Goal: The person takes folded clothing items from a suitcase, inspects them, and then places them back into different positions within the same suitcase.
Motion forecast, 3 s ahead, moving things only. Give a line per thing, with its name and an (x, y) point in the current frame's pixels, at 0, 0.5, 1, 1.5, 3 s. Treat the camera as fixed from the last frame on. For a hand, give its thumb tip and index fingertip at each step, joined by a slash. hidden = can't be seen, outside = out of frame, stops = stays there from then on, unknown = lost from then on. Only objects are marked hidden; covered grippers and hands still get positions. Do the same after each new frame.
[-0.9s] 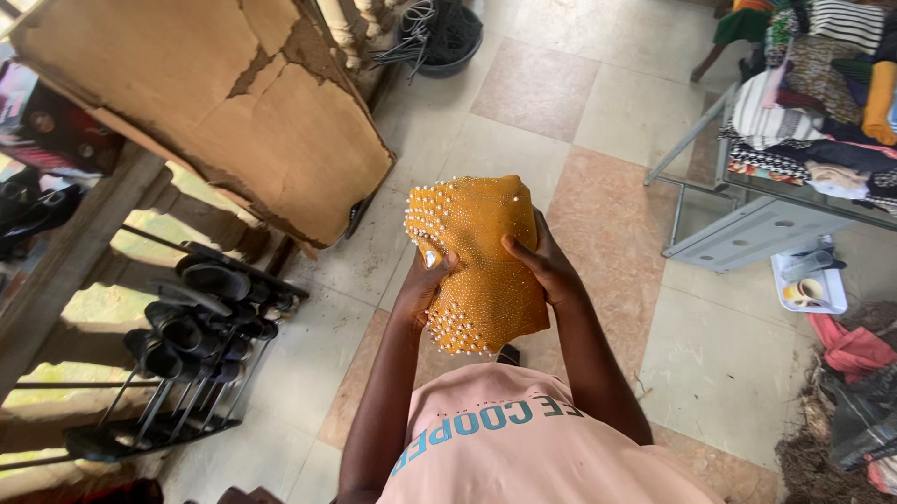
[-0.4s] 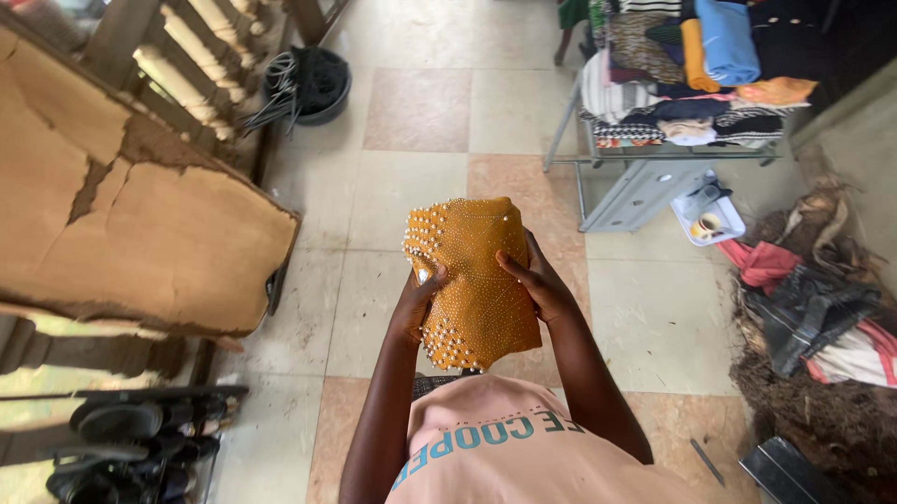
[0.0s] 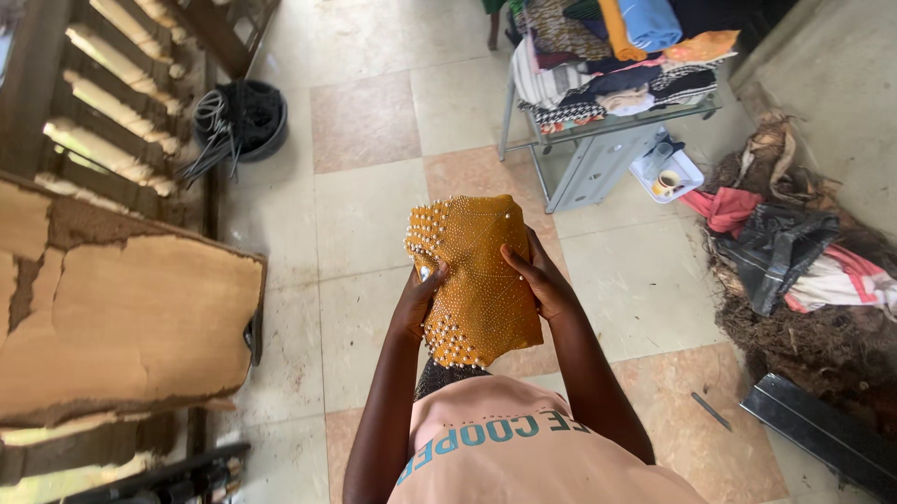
folded mustard-yellow beaded garment: (475, 279) (541, 193) (571, 109) (574, 58) outside
left hand: (446, 267)/(438, 247) (517, 171)/(517, 160) (553, 86)/(556, 86) (555, 34)/(550, 44) outside/(540, 15)
right hand: (505, 249)/(505, 224) (580, 162)/(584, 150) (614, 73)/(620, 69) (610, 20)/(618, 20) outside

